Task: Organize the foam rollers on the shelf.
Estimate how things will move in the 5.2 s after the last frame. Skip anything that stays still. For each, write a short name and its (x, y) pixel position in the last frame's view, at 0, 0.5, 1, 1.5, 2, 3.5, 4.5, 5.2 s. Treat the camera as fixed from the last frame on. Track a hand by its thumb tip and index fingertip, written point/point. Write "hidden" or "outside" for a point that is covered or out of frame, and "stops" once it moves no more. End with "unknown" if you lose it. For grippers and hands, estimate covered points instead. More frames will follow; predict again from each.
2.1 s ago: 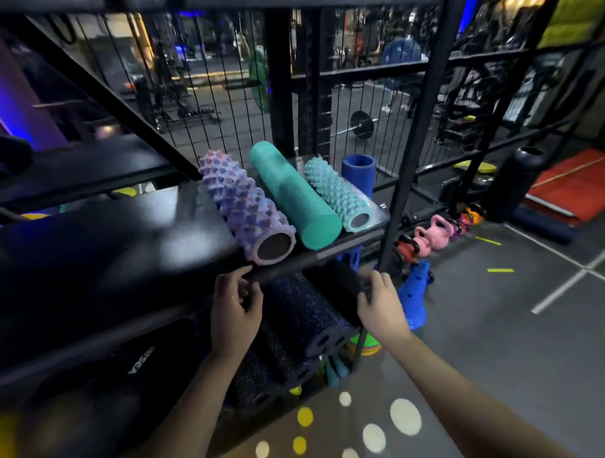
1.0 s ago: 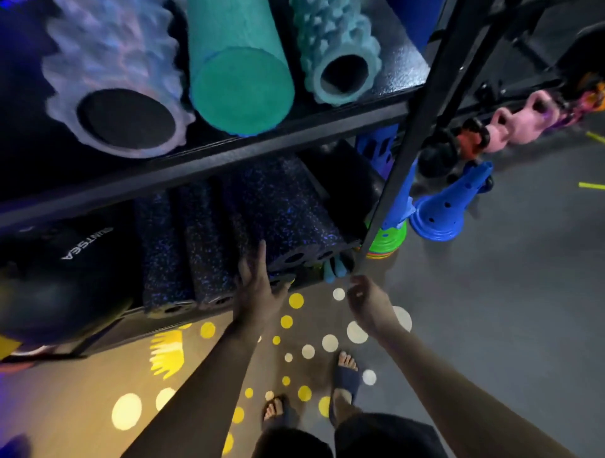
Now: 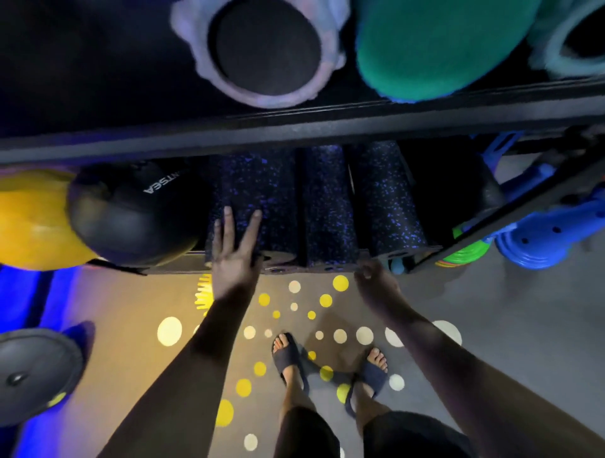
blue-speckled black foam roller: (253, 205) (235, 204) (223, 197) (232, 183) stops
blue-speckled black foam roller: (388, 200) (388, 200) (388, 200) (388, 200) (380, 171) (357, 161) (384, 163) (382, 168)
blue-speckled black foam roller: (328, 206) (328, 206) (328, 206) (328, 196) (336, 200) (336, 200) (336, 200) (337, 195)
plain black foam roller: (454, 189) (454, 189) (454, 189) (454, 189) (454, 189) (415, 179) (432, 167) (423, 249)
left hand: (253, 257)/(253, 213) (223, 264)/(230, 224) (200, 250)/(210, 210) (314, 272)/(325, 238) (410, 261)/(425, 215) (357, 235)/(380, 213) (390, 233)/(408, 222) (354, 284)/(342, 233)
right hand: (361, 275)/(358, 268) (334, 273)/(333, 266) (306, 285)/(309, 273) (395, 280)/(394, 271) (440, 268)/(442, 252) (399, 243)/(450, 222) (414, 223)/(455, 211) (376, 248)/(417, 194)

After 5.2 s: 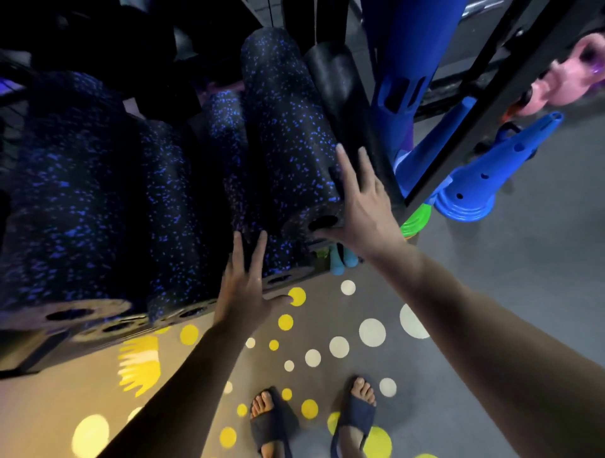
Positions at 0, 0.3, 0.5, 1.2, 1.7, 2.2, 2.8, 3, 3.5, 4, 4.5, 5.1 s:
blue-speckled black foam roller: (293, 137) (287, 133) (287, 131) (347, 95) (339, 102) (322, 111) (310, 106) (307, 110) (309, 118) (313, 110) stops
blue-speckled black foam roller: (244, 184) (238, 180) (238, 183) (280, 142) (277, 145) (270, 155) (264, 152) (263, 156) stops
blue-speckled black foam roller: (177, 219) (177, 219) (177, 219) (177, 219) (177, 219) (177, 219) (177, 219) (177, 219) (166, 200) (211, 180) (214, 171) (215, 167)
left hand: (299, 296)/(263, 231) (285, 277)/(253, 216) (280, 278)/(250, 215) (300, 228)/(309, 189) (295, 240)/(289, 180) (298, 242)/(289, 187) (290, 240)/(289, 184) (295, 243)/(289, 188) (209, 254)/(174, 225) (254, 235)/(219, 207) (229, 269)/(238, 212) (224, 263)/(235, 203)
right hand: (313, 238)/(341, 150) (284, 187)/(350, 149) (284, 178)/(328, 161) (369, 143)/(397, 123) (358, 160)/(378, 132) (340, 167)/(361, 134) (313, 173)/(354, 136) (310, 181)/(362, 133) (309, 177)/(372, 131) (308, 181)/(371, 135) (310, 179)/(371, 134) (307, 180)/(366, 135)

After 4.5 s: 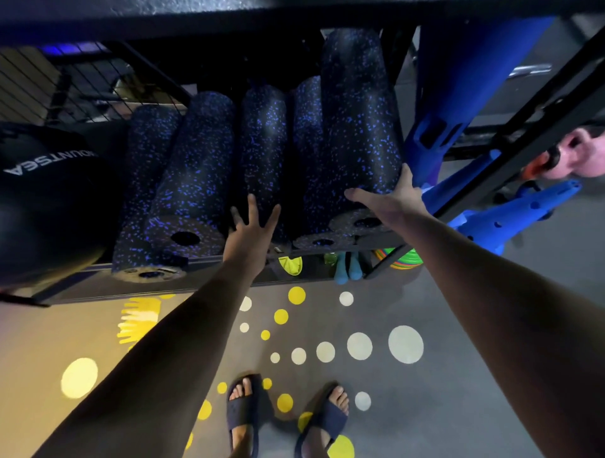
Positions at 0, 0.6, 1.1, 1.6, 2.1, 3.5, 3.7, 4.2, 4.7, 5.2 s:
blue-speckled black foam roller: (197, 178) (197, 178) (197, 178) (192, 164) (197, 150) (279, 143) (272, 150) (256, 142) (254, 134) (243, 154)
blue-speckled black foam roller: (360, 132) (361, 134) (356, 136) (354, 147) (355, 147) (355, 138) stops
blue-speckled black foam roller: (263, 165) (264, 162) (261, 160) (249, 165) stops
blue-speckled black foam roller: (144, 189) (144, 189) (144, 189) (144, 189) (144, 189) (144, 189) (144, 189) (156, 185) (186, 160) (184, 162)
left hand: (256, 250)/(276, 204) (253, 244)/(276, 196) (258, 240)/(275, 193) (221, 213)/(157, 182) (199, 163)/(127, 159) (274, 178)/(253, 161) (216, 205)/(199, 181) (183, 252)/(137, 218) (214, 229)/(175, 192) (207, 230)/(175, 194)
right hand: (347, 190)/(404, 165) (345, 190)/(399, 165) (343, 191)/(400, 155) (321, 211)/(386, 154) (326, 214)/(386, 152) (314, 174)/(345, 132) (257, 213)/(262, 177) (252, 229)/(256, 195) (261, 229)/(257, 194) (219, 235)/(232, 246)

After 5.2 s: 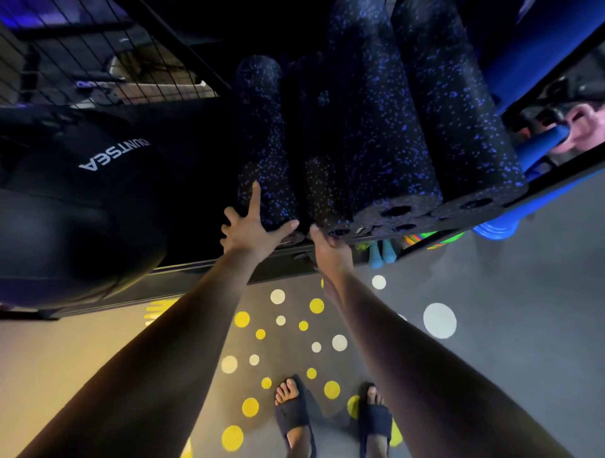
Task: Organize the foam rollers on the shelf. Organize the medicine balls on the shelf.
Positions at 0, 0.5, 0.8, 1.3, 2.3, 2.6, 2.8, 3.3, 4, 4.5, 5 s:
blue-speckled black foam roller: (321, 151) (323, 151) (321, 151) (323, 148) (300, 162) stops
blue-speckled black foam roller: (265, 146) (265, 148) (264, 150) (265, 149) (219, 165) stops
black 3KG medicine ball: (74, 208) (74, 208) (74, 208) (74, 208) (74, 208) (76, 208) (81, 203) (82, 205) (111, 188) (77, 199) (91, 198)
left hand: (297, 221)/(253, 183) (294, 219)/(254, 184) (292, 217)/(253, 183) (296, 216)/(254, 181) outside outside outside outside outside outside outside
right hand: (313, 226)/(317, 237) (320, 213)/(324, 231) (322, 212)/(328, 231) (318, 216)/(327, 233) (47, 247)/(94, 272) outside/(31, 185) outside outside/(18, 164) (41, 230)/(46, 231) (73, 169)/(97, 148) (140, 141)/(151, 141)

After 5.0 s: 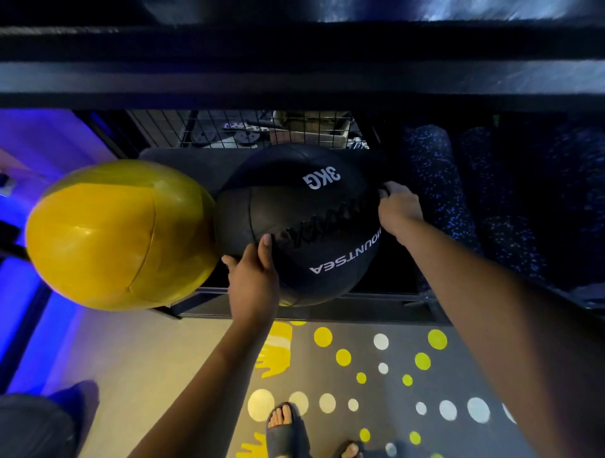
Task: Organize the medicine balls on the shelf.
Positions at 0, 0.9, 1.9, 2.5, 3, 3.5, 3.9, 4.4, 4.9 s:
black 3KG medicine ball: (298, 225) (290, 214) (325, 205) (340, 210) (336, 212) (331, 210) stops
yellow and black 2KG medicine ball: (122, 235) (122, 235) (122, 235) (122, 235) (122, 235) (122, 235) (122, 225) (159, 188) (137, 228)
left hand: (265, 236)/(267, 244) (241, 251)/(261, 255) (273, 243)/(283, 242) (272, 242)/(285, 257) (270, 240)/(283, 248) (132, 261)/(132, 261) (75, 235)/(53, 203) (80, 214)/(78, 192) (61, 217)/(61, 189)
right hand: (385, 189)/(381, 188) (384, 203)/(382, 202) (410, 235)/(407, 234) (398, 272)/(404, 270) (425, 253)/(417, 259) (256, 264)/(264, 250) (116, 251)/(154, 216) (110, 212)/(130, 167) (89, 291)/(125, 264)

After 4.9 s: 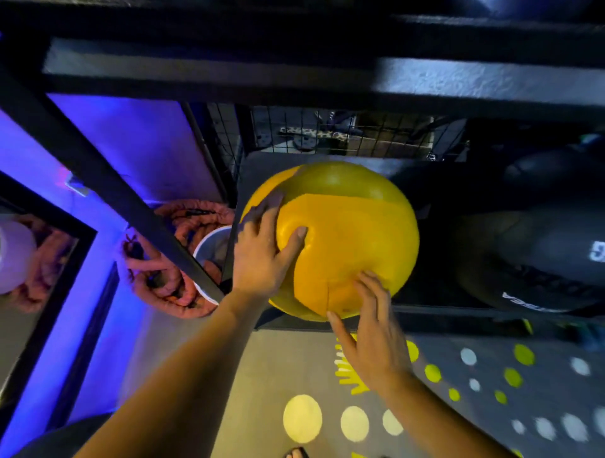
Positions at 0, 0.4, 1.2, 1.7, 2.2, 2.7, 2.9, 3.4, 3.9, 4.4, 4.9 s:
yellow and black 2KG medicine ball: (329, 241) (328, 213) (347, 238) (334, 277) (325, 316) (333, 259) (325, 252) (333, 276) (338, 224) (339, 210) (340, 214)
left hand: (302, 230)/(278, 197) (337, 289)/(336, 248) (362, 190)/(333, 172) (329, 256)/(296, 240) (244, 268)/(234, 282) (263, 270)/(264, 271) (282, 259)/(242, 246) (258, 253)/(247, 275) (289, 206)/(256, 221) (314, 226)/(279, 212) (312, 237)/(271, 235)
right hand: (329, 313)/(351, 282) (390, 214)/(399, 189) (370, 298)/(376, 247) (389, 310)/(385, 284) (401, 252)/(380, 268) (452, 251)/(422, 263) (426, 232)/(422, 239) (387, 208)/(383, 230) (431, 209)/(411, 222) (397, 257)/(410, 248) (425, 263)/(421, 271)

